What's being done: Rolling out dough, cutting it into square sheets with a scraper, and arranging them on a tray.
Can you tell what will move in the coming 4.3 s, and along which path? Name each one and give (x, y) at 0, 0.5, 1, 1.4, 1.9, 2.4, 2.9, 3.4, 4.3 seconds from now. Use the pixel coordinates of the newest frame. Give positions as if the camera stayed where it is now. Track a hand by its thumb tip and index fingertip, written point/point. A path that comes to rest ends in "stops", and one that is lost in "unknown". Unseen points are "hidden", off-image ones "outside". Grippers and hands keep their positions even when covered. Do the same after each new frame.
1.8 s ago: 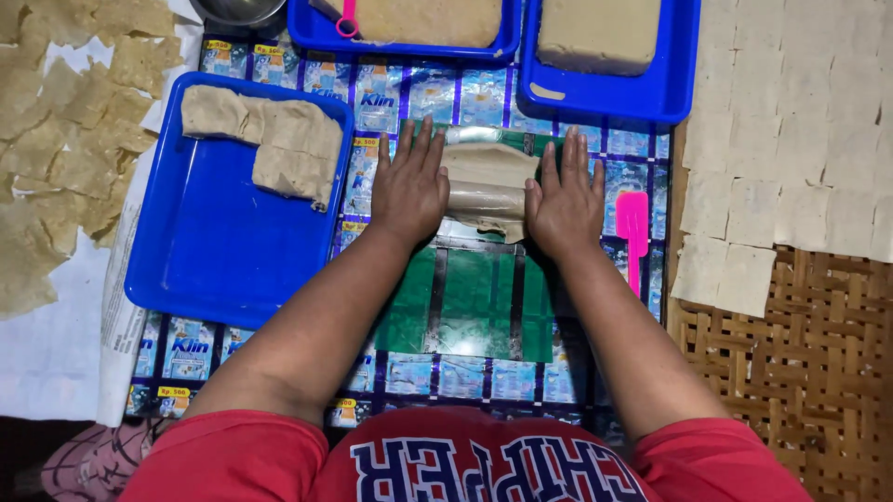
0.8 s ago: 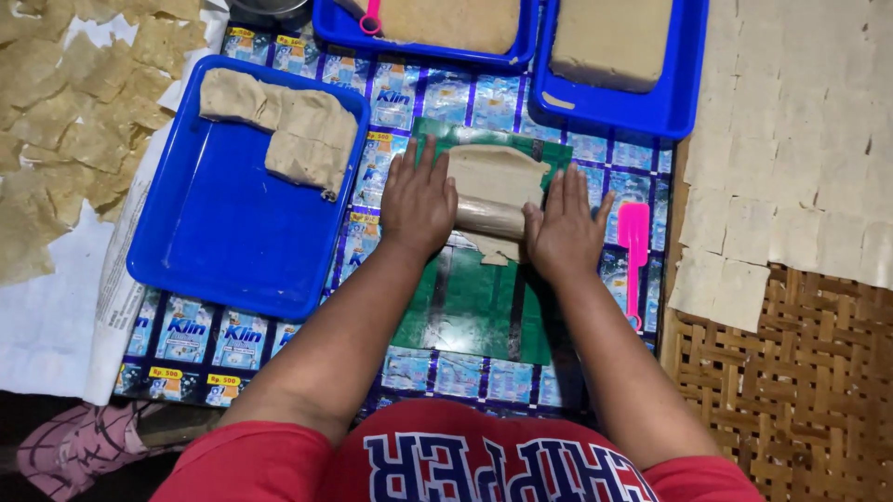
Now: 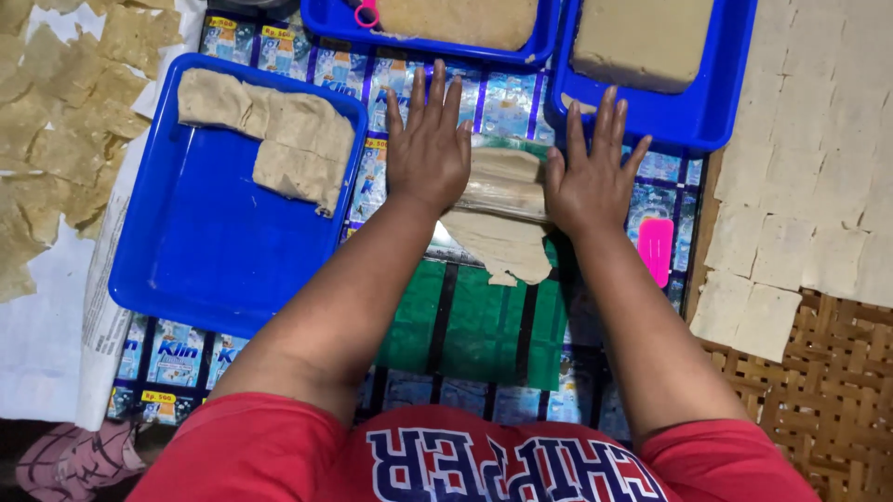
wooden rolling pin: (504, 198) (505, 225) (490, 262) (481, 299) (478, 322) (486, 256) (476, 263) (482, 258) (488, 215)
rolled dough sheet: (502, 218) (506, 226) (490, 232) (483, 259) (482, 258) (488, 251) (482, 239) stops
left hand: (466, 126)/(454, 80) (473, 138)/(451, 87) (445, 212)/(442, 167) (441, 273)/(435, 231) (431, 331)/(436, 296) (453, 216)/(442, 180) (441, 238)/(435, 193) (450, 227)/(441, 179) (444, 159)/(435, 107)
right hand: (552, 150)/(577, 102) (574, 150)/(609, 108) (532, 220)/(553, 177) (522, 277)/(544, 235) (522, 345)/(534, 302) (530, 234)/(563, 198) (513, 259)/(557, 216) (521, 249)/(565, 201) (536, 183)/(569, 135)

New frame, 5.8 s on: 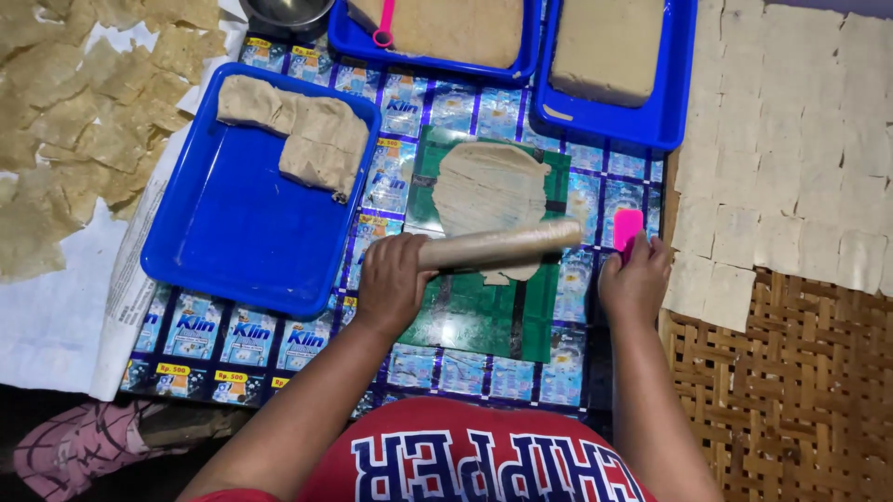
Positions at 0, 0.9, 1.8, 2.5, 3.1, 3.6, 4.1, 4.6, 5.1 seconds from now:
wooden rolling pin: (481, 248) (413, 151) (411, 151) (408, 153) (410, 154) stops
pink plastic scraper: (627, 251) (608, 254) (558, 243) (517, 223) (528, 331) (531, 290) (559, 238) (616, 226) (603, 211)
left hand: (440, 270)/(426, 236) (405, 229)/(410, 204) stops
right hand: (613, 259)/(640, 235) (575, 251)/(580, 251) (523, 243)/(530, 245) (507, 228)/(515, 226) (520, 300)/(535, 298) (524, 254)/(538, 256) (546, 208)/(558, 211) (579, 213)/(585, 214) (563, 204)/(572, 208)

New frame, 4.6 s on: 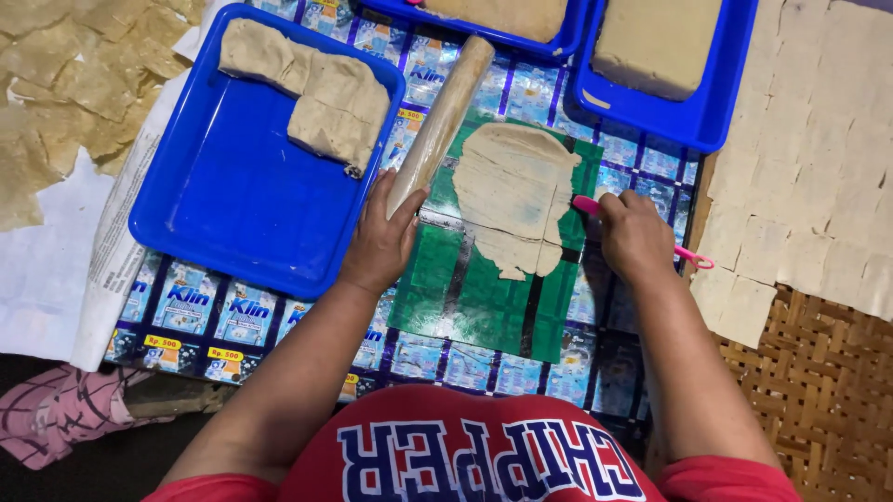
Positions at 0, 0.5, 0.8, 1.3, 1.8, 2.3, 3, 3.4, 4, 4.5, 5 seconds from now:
pink plastic scraper: (638, 233) (626, 216) (602, 204) (541, 188) (493, 329) (471, 283) (530, 219) (573, 334) (565, 339) (574, 322) (578, 305)
right hand: (605, 216)/(610, 218) (589, 205)/(598, 210) (560, 201)/(572, 199) (504, 186)/(509, 184) (486, 298)/(499, 297) (475, 251)/(489, 249) (524, 201)/(544, 193) (567, 346)/(559, 312) (556, 345)/(544, 312) (562, 325)/(561, 295) (564, 308)/(561, 280)

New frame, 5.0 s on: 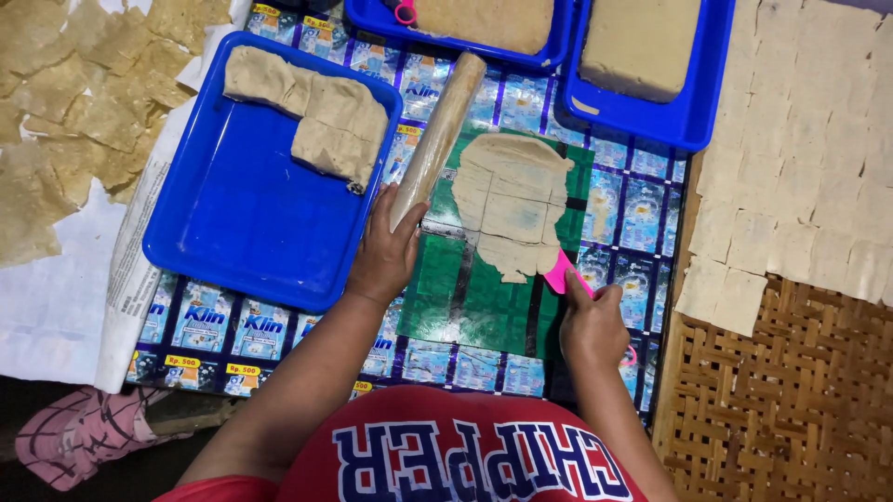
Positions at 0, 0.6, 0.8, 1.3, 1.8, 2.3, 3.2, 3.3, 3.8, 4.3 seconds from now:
pink plastic scraper: (586, 297) (596, 206) (603, 225) (572, 269) (556, 193) (592, 225) (542, 263) (532, 255) (555, 268) (564, 258)
rolled dough sheet: (511, 202) (508, 196) (519, 178) stops
square dough piece: (513, 219) (513, 219) (513, 219) (513, 219) (513, 219) (513, 219) (532, 225) (522, 227) (516, 225) (535, 252)
small dough scrap: (508, 258) (508, 258) (508, 258) (508, 255) (520, 172) (555, 106) stops
left hand: (419, 227)/(428, 204) (420, 227)/(429, 204) (420, 226)/(429, 203) (420, 224)/(429, 204) (420, 226)/(429, 203) (423, 230)/(430, 203) (518, 205)/(522, 218) (513, 191)/(523, 216) (510, 218)/(506, 208) (548, 246)/(554, 238)
right hand: (572, 301)/(568, 273) (594, 194)/(596, 198) (606, 218)/(606, 225) (561, 262)/(567, 278) (550, 190)/(550, 188) (586, 236)/(593, 235) (542, 260)/(542, 270) (530, 268)/(537, 272) (545, 288)/(561, 279) (589, 262)/(546, 254)

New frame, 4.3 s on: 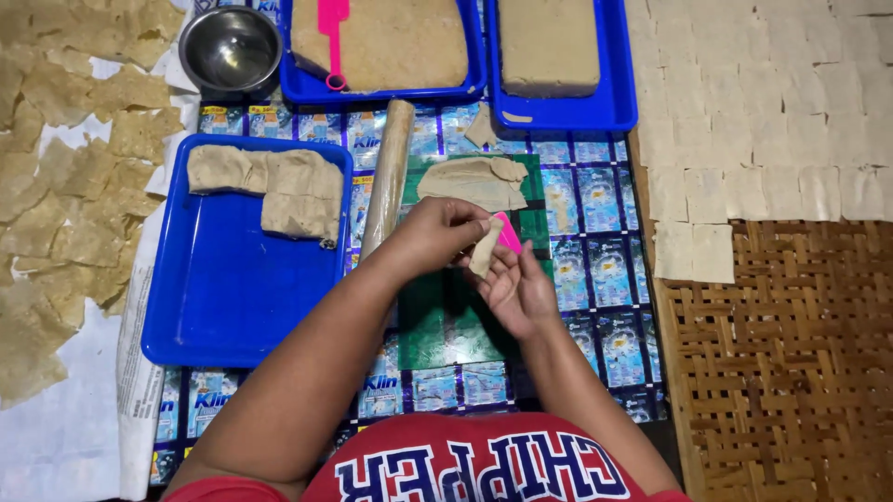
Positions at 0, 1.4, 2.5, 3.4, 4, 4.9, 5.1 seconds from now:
pink plastic scraper: (513, 245) (548, 237) (540, 250) (518, 244) (468, 232) (462, 189) (507, 202)
square dough piece: (486, 247) (772, 239) (743, 250) stops
left hand: (481, 229)/(489, 223) (783, 204)/(808, 182) (596, 238)/(609, 216) (383, 286)/(383, 255) stops
right hand: (530, 240)/(492, 243) (815, 259)/(807, 248) (801, 268)/(804, 265) (527, 285)/(520, 255) (476, 258)/(462, 231) (462, 203)/(462, 187) (506, 219)/(506, 204)

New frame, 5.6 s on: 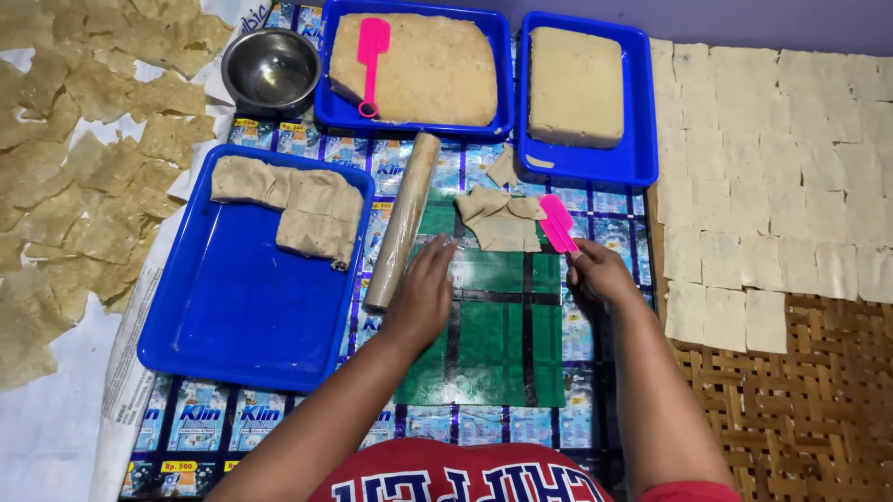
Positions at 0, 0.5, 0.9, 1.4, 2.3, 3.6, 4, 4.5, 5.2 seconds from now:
wooden rolling pin: (402, 220) (402, 220) (403, 216) (432, 245) (489, 251) (488, 304) (489, 294) (489, 263) (482, 286)
pink plastic scraper: (569, 243) (535, 228) (573, 266) (601, 287) hidden (609, 307) stops
rolled dough sheet: (501, 220) (503, 222) (496, 241) (496, 241) (491, 259) (491, 276) (490, 270) (488, 273) (483, 266)
left hand: (446, 276)/(457, 242) (466, 198)/(472, 185) (420, 255)/(421, 226) (411, 312)/(387, 272) (454, 214)/(446, 219) (457, 295)/(452, 259) (455, 278)/(447, 247) (452, 214)/(446, 188) (447, 271)/(440, 244)
right hand: (573, 256)/(567, 247) (555, 225)/(541, 214) (595, 288)/(583, 258) (603, 279)/(603, 255) (526, 223)/(537, 237) (526, 294)/(539, 260) (527, 275)/(542, 241) (525, 211)/(536, 180) (517, 269)/(529, 240)

